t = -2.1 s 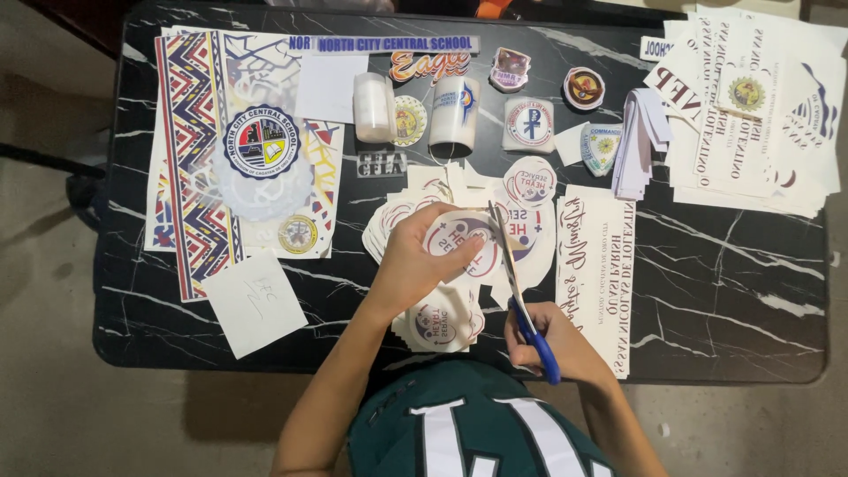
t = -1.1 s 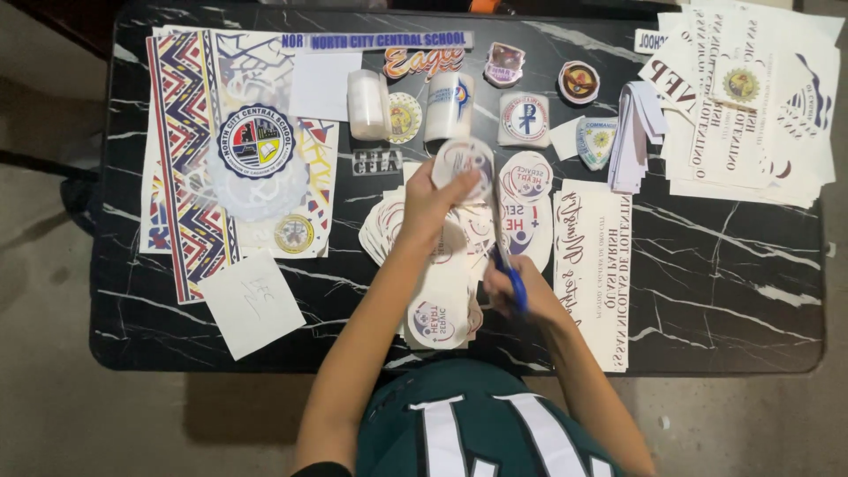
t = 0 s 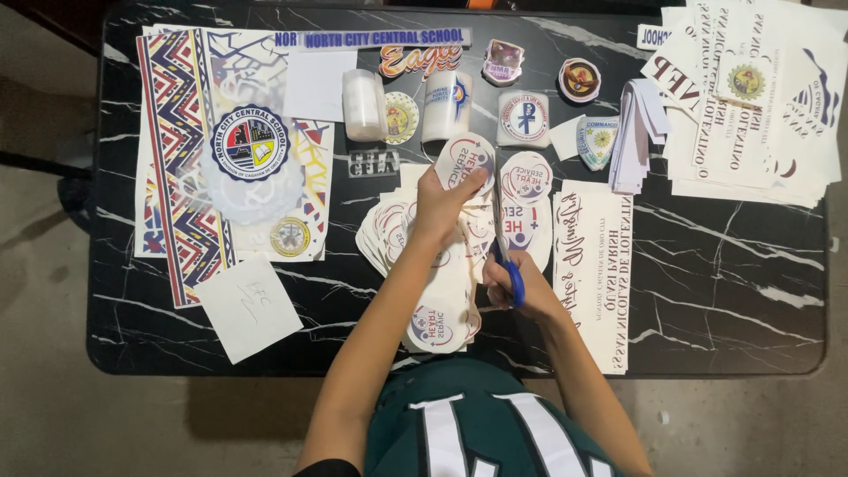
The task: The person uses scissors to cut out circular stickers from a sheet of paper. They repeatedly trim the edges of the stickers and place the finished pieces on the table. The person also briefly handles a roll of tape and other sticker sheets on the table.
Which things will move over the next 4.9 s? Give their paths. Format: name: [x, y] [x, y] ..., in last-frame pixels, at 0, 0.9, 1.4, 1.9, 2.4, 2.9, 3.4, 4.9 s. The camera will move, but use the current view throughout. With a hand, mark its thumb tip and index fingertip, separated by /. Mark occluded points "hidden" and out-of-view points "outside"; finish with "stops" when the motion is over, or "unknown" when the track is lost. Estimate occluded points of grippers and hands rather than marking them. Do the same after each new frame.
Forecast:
blue-handled scissors: [504, 252] [512, 255] [512, 255] [525, 256] [524, 257] [523, 261] [508, 267] [524, 269]
round Heart Service sticker: [465, 164] [472, 173] [476, 184] [476, 197] [478, 203] [477, 201] [501, 160] hidden
left hand: [483, 173]/[474, 159] [489, 190]/[484, 167] [490, 201]/[484, 180] [488, 215]/[469, 176] [490, 223]/[467, 180] [488, 224]/[470, 180] [502, 166]/[490, 151] [548, 126]/[542, 120]
right hand: [489, 265]/[493, 281] [493, 270]/[499, 285] [495, 271]/[502, 286] [508, 276]/[513, 289] [508, 284]/[512, 293] [502, 284]/[510, 295] [507, 304]/[521, 288] [598, 153]/[593, 141]

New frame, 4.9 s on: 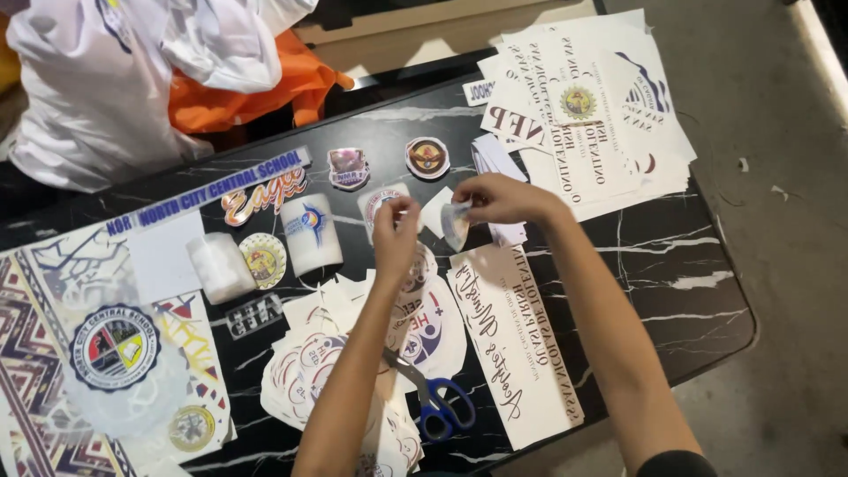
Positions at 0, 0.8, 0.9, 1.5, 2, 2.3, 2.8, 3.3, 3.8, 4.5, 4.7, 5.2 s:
blue-handled scissors: [421, 384] [421, 384] [421, 384] [421, 384] [421, 384] [421, 384] [428, 380] [438, 394] [416, 282] [433, 350] [439, 363] [437, 356]
stack of pale blue shield stickers: [456, 223] [457, 207] [473, 193] [457, 187] stops
paper strip with two Heart Service logos: hidden hidden hidden hidden [380, 386] [374, 398] [321, 327] [287, 311] [310, 229] [377, 376] stops
left hand: [415, 207]/[410, 201] [450, 209]/[435, 201] [468, 208]/[440, 193] [465, 224]/[444, 198] [357, 332]/[342, 311] [373, 371]/[331, 346] [296, 327]/[286, 328] [277, 320]/[265, 301] [296, 263]/[285, 247] [351, 294]/[336, 272] [389, 238]/[385, 210] [404, 241]/[393, 170]
right hand: [467, 219]/[460, 207] [475, 204]/[478, 189] [485, 188]/[488, 176] [469, 181]/[477, 160] [453, 315]/[456, 287] [398, 390]/[408, 360] [446, 399]/[459, 371] [459, 408]/[451, 391] [388, 290]/[398, 281] [417, 369]/[425, 356] [426, 386]/[445, 362] [436, 395]/[455, 365]

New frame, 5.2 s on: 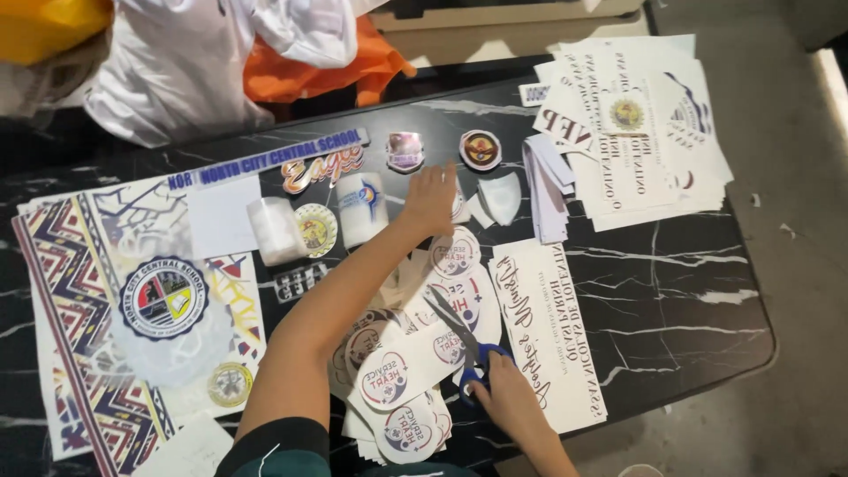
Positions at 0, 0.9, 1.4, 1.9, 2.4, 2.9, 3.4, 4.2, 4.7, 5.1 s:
stack of square Chi-Rho stickers: [437, 201] [450, 202] [453, 187] [451, 192] [442, 196] [460, 200] stops
curled stack of blue-logo film stickers: [362, 209] [362, 209] [362, 209] [362, 209] [362, 209] [365, 203] [388, 209] [389, 214] [397, 213] [392, 218]
left hand: [449, 232]/[449, 162] [457, 234]/[446, 162] [458, 195]/[456, 192] [438, 189]/[433, 181] [407, 243]/[417, 202] [367, 234]/[373, 202] [394, 243]/[370, 227] [376, 237]/[369, 217] [384, 222]/[371, 202] [350, 241]/[339, 224]
right hand: [471, 385]/[490, 358] [455, 213]/[460, 208] [460, 221]/[468, 209] [467, 194]/[473, 183] [459, 192]/[466, 182] [455, 192]/[473, 168] [420, 203]/[412, 195] [410, 211]/[414, 198] [464, 155]/[488, 121] [463, 166]/[492, 133]

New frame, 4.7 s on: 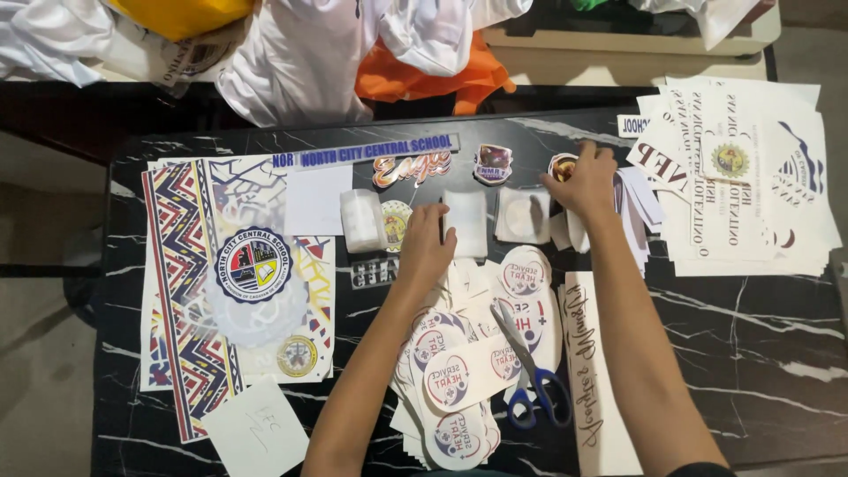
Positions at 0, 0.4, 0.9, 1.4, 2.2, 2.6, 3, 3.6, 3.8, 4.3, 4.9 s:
stack of round dark red-and-gold stickers: [566, 170] [558, 171] [562, 174] [571, 175] [571, 168] [564, 172] [577, 172] [604, 181] [603, 182] [614, 174] [630, 167]
left hand: [452, 231]/[444, 209] [419, 245]/[412, 226] [406, 260]/[398, 244] [444, 254]/[439, 240] [439, 272]/[433, 254] [448, 271]/[444, 256] [538, 238]/[539, 221] [576, 201]/[571, 170] [571, 208]/[567, 171] [574, 195]/[574, 168] [577, 202]/[572, 159]
right hand: [544, 177]/[576, 147] [539, 186]/[576, 158] [554, 170]/[576, 160] [584, 168]/[596, 160] [555, 193]/[576, 160] [553, 199]/[578, 152] [568, 204]/[581, 164] [580, 193]/[602, 181] [577, 199]/[602, 182] [584, 192]/[592, 182] [605, 175]/[609, 173]

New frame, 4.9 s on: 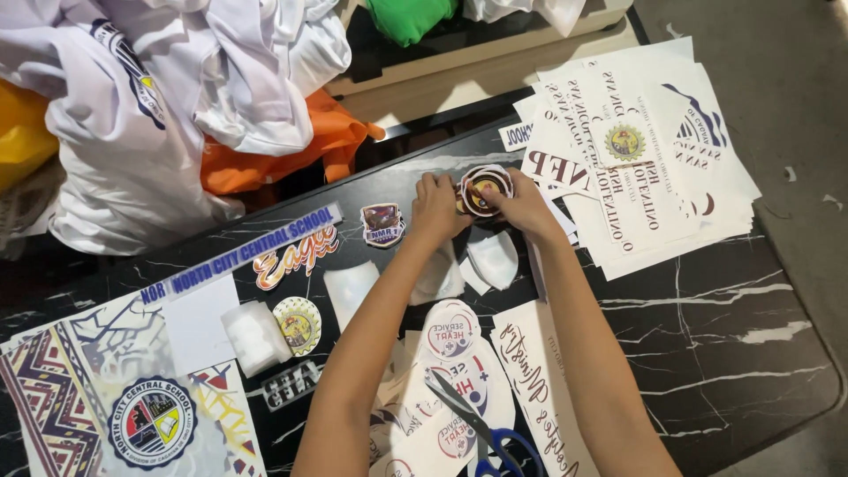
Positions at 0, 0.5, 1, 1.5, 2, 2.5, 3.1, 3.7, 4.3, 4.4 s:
stack of round dark red-and-gold stickers: [485, 191] [484, 188] [483, 195] [468, 194] [467, 200] [515, 182] [489, 213] [468, 199] [458, 204] [457, 205]
left hand: [469, 221]/[449, 180] [475, 224]/[456, 173] [466, 218]/[455, 180] [461, 220]/[451, 179] [462, 222]/[454, 173] [464, 234]/[447, 187] [470, 216]/[470, 202] [445, 229]/[429, 207] [408, 235]/[361, 204] [407, 236]/[361, 209]
right hand: [481, 190]/[489, 183] [481, 187]/[491, 178] [481, 195]/[493, 184] [460, 192]/[479, 190] [452, 171]/[476, 188] [520, 164]/[512, 167] [494, 199]/[490, 191] [473, 214]/[469, 188] [449, 230]/[453, 206] [450, 226]/[454, 208]

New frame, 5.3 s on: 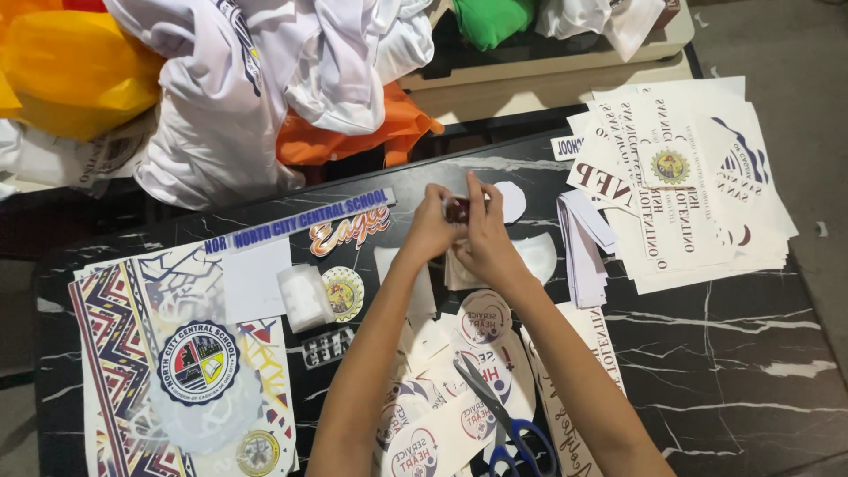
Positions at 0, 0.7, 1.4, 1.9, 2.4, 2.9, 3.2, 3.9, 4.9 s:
stack of purple crest stickers: [457, 211] [465, 237] [456, 203] [449, 204] [447, 196] [450, 207] stops
orange Eagle lettering stickers: [348, 229] [348, 229] [348, 229] [348, 229] [348, 229] [348, 229] [348, 229] [362, 237] [321, 269]
left hand: [468, 229]/[443, 194] [452, 226]/[469, 220] [457, 200]/[441, 195] [449, 215]/[427, 192] [449, 205]/[425, 187] [354, 314]/[352, 302] [360, 315]/[358, 295] [333, 243]/[302, 228] [330, 274]/[316, 268]
right hand: [455, 245]/[470, 178] [461, 265]/[451, 202] [466, 208]/[477, 190] [462, 209]/[467, 191] [457, 201]/[480, 179] [513, 390]/[535, 359] [476, 459]/[485, 423] outside/[523, 452] [307, 303]/[299, 262]

